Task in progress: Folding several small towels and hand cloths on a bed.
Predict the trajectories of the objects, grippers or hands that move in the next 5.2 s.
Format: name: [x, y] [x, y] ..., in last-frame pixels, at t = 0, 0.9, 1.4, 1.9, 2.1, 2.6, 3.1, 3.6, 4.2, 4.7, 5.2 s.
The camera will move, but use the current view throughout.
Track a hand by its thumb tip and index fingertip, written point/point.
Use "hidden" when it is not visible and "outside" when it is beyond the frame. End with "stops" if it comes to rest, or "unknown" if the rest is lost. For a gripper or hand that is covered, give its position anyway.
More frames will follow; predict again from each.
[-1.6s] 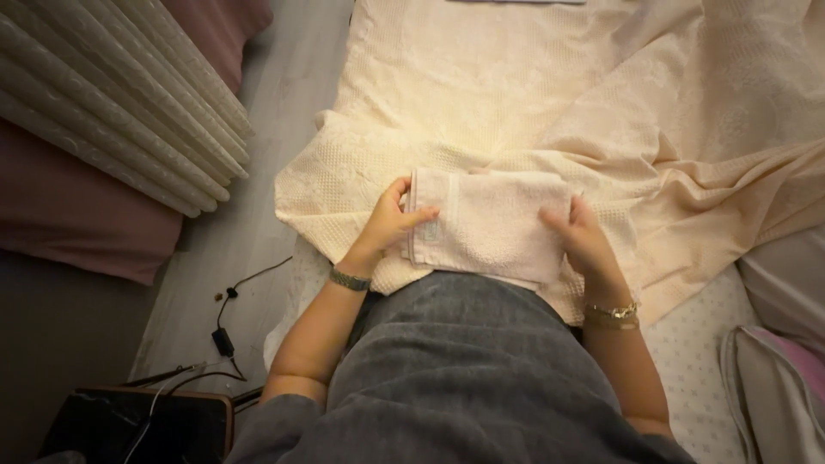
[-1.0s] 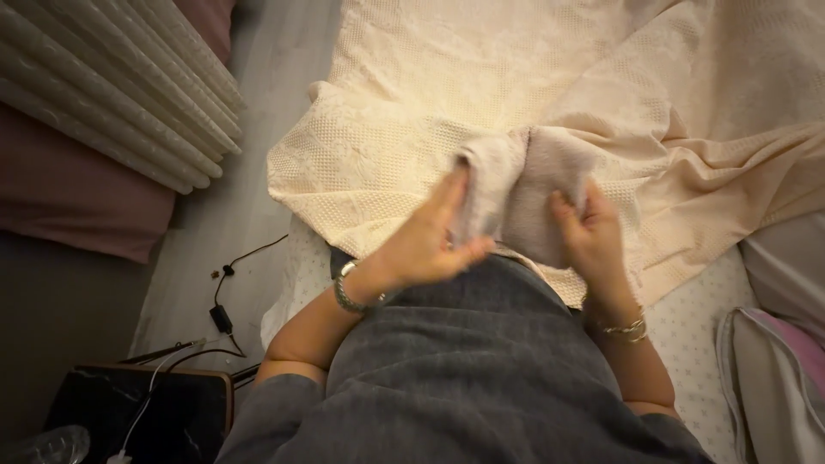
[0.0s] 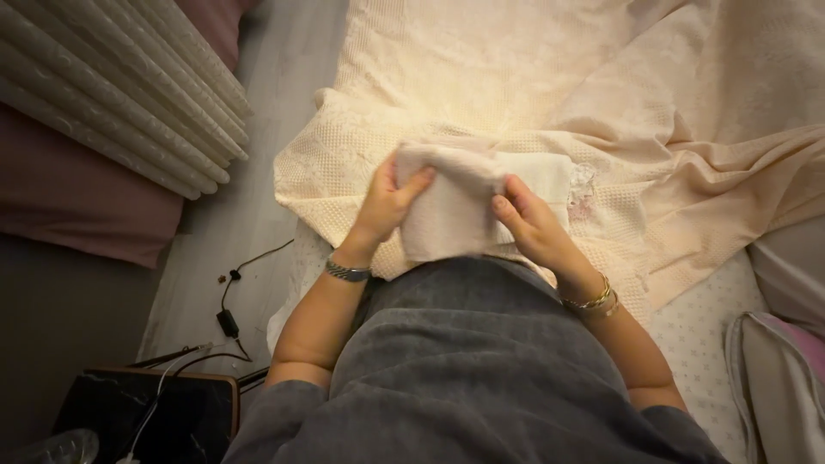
pale pink terry towel: [449, 201] [388, 188] stops
white embroidered towel with lace trim: [541, 183] [524, 190] [560, 239] [510, 205] [507, 221] [511, 195] [520, 186] [490, 193] [477, 195] [463, 211] [487, 247]
left hand: [430, 171]/[432, 153] [409, 174]/[377, 130] [500, 275]/[495, 172] [475, 185]/[479, 163] [485, 191]/[449, 149] [500, 219]/[479, 182] [503, 245]/[484, 191] [399, 157]/[421, 143] [380, 159]/[359, 113] [362, 152]/[360, 126] [484, 246]/[492, 200]
right hand: [497, 202]/[490, 189] [535, 209]/[530, 195] [606, 196]/[581, 180] [547, 193]/[530, 170] [524, 203]/[511, 174] [483, 257]/[486, 185] [482, 241]/[486, 206] [591, 183]/[571, 164] [572, 217]/[595, 164] [569, 211]/[578, 194] [499, 242]/[498, 219]

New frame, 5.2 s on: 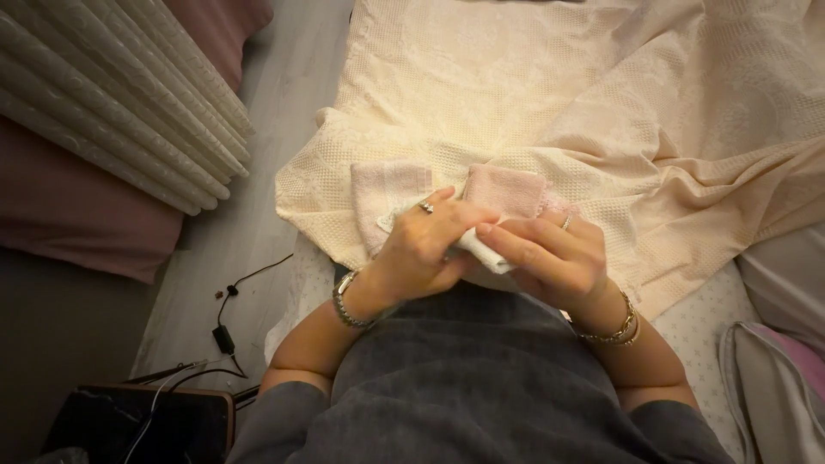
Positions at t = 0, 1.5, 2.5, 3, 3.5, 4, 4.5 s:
white embroidered towel with lace trim: [480, 251] [486, 223] [467, 208] [417, 219] [399, 195] stops
left hand: [477, 252]/[483, 207] [437, 236]/[428, 198] [435, 189]/[442, 167] [385, 215]/[381, 202] [368, 192]/[350, 182] [433, 197]/[413, 153] [431, 197]/[407, 154]
right hand: [491, 247]/[489, 224] [535, 223]/[557, 210] [517, 176]/[497, 170] [454, 203]/[445, 195] [434, 197]/[437, 197] [471, 241]/[474, 189] [492, 221]/[493, 207]

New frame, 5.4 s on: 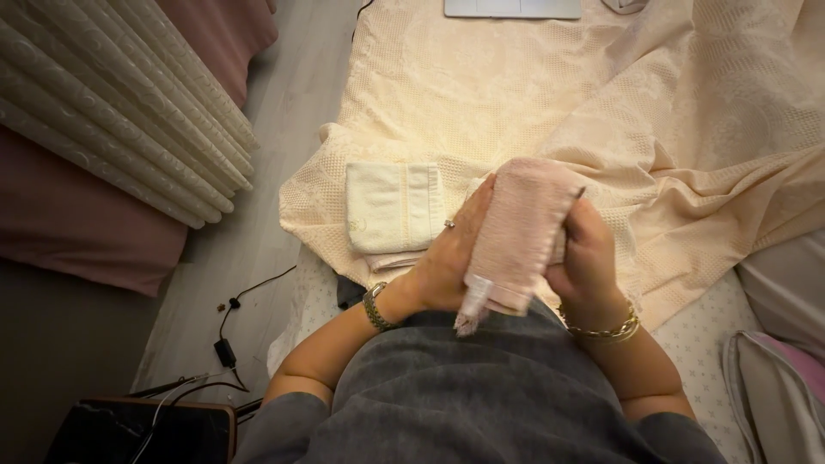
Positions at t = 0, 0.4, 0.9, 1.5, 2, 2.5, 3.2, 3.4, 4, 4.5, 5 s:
white embroidered towel with lace trim: [394, 206] [394, 206] [394, 206] [394, 206] [394, 206] [394, 206] [394, 206] [394, 206] [394, 206] [396, 207] [470, 234]
dusty pink towel with lace trim: [518, 238] [525, 226] [461, 229] [467, 241] [466, 234] [455, 242] [452, 228] [467, 235] [485, 224] [486, 222] [515, 195]
left hand: [512, 296]/[493, 193] [470, 246]/[480, 223] [420, 177]/[445, 175] [403, 212]/[388, 187] [403, 234]/[398, 188] [379, 207]/[374, 208] [414, 217]/[400, 190] [476, 257]/[456, 206] [396, 215]/[370, 180] [380, 221]/[350, 203] [443, 248]/[429, 234]
right hand: [563, 194]/[528, 183] [580, 192]/[558, 179] [550, 201]/[493, 188] [525, 220]/[510, 209] [575, 225]/[576, 198] [551, 195]/[542, 191] [504, 231]/[499, 199] [488, 263]/[486, 235] [503, 223]/[502, 202] [501, 225]/[507, 201] [486, 273]/[481, 210]

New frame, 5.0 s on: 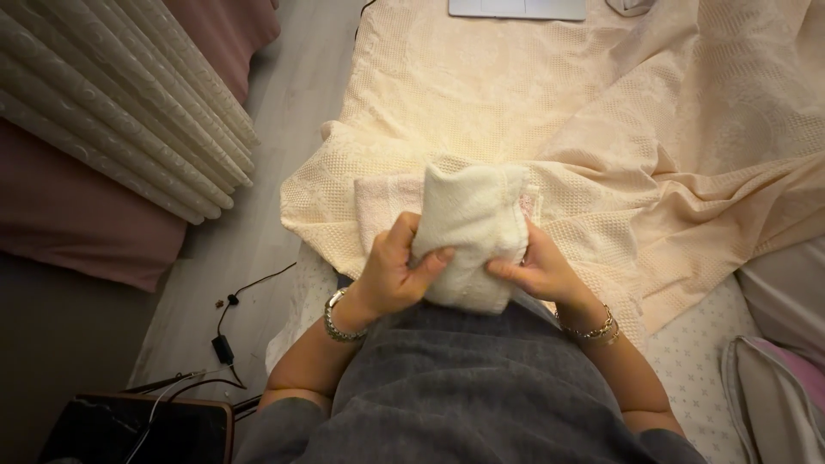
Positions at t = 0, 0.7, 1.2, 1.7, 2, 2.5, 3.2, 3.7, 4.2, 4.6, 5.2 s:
white embroidered towel with lace trim: [473, 235] [475, 287] [479, 316] [485, 269] [446, 221] [435, 215] [432, 216] [454, 226] [444, 216] [445, 211] [443, 204]
left hand: [445, 249]/[432, 234] [489, 274]/[474, 191] [486, 284]/[469, 262] [360, 234]/[334, 221] [368, 154]/[345, 147] [378, 156]/[350, 152] [375, 178]/[334, 175] [365, 132]/[335, 127] [380, 160]/[358, 157] [378, 147]/[363, 143] [381, 173]/[368, 163]
right hand: [488, 274]/[483, 209] [483, 268]/[497, 204] [499, 283]/[519, 247] [632, 232]/[648, 229] [577, 156]/[582, 155] [552, 169]/[551, 168] [571, 186]/[572, 187] [613, 142]/[619, 162] [527, 167]/[521, 167] [529, 168]/[528, 164] [519, 203]/[514, 186]

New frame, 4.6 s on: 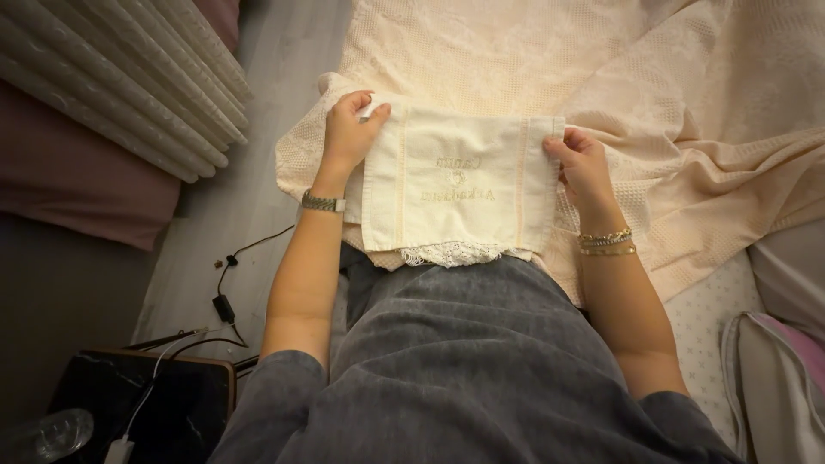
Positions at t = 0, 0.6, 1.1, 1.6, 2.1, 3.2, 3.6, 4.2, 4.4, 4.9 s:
pale pink terry towel: [400, 187] [400, 187] [400, 187] [400, 187] [400, 187] [400, 187] [409, 187] [457, 200] [483, 234] [514, 262]
white embroidered towel with lace trim: [459, 184] [458, 176] [463, 169] [478, 191] [457, 206] [525, 161] [500, 182] [510, 178] stops
left hand: [385, 110]/[369, 105] [389, 138]/[374, 127] [369, 131]/[366, 130] [388, 196]/[378, 144] [377, 170]/[373, 167] [442, 186]/[430, 162] [394, 187]/[358, 165] [436, 211]/[415, 186] [461, 245]/[443, 187] [452, 239]/[442, 206]
right hand: [549, 139]/[547, 134] [535, 177]/[531, 158] [576, 160]/[575, 153] [568, 221]/[581, 174] [556, 184]/[540, 180] [512, 191]/[538, 183] [485, 241]/[489, 217] [492, 224]/[512, 158] [503, 230]/[501, 194] [546, 220]/[542, 210]

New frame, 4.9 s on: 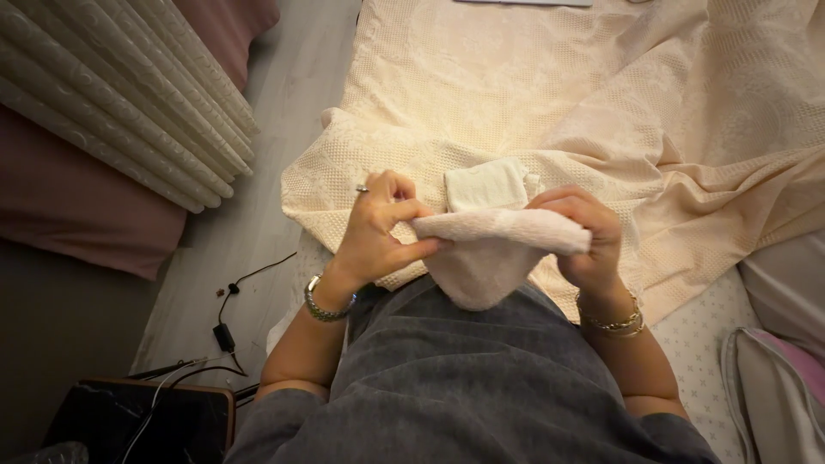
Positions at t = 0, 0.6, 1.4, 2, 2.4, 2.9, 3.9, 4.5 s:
pale pink terry towel: [492, 247] [456, 235] [463, 200] [471, 193] [469, 218] [460, 222] [471, 220] [464, 216]
left hand: [446, 247]/[436, 216] [437, 210]/[449, 187] [468, 236]/[455, 170] [392, 204]/[400, 202] [335, 152]/[347, 161] [395, 207]/[384, 204] [361, 202]/[358, 186] [372, 184]/[397, 175]
right hand: [533, 228]/[529, 218] [489, 268]/[499, 193] [477, 262]/[475, 193] [547, 202]/[533, 200] [631, 166]/[614, 166] [535, 207]/[526, 208] [575, 218]/[569, 205] [576, 188]/[553, 185]

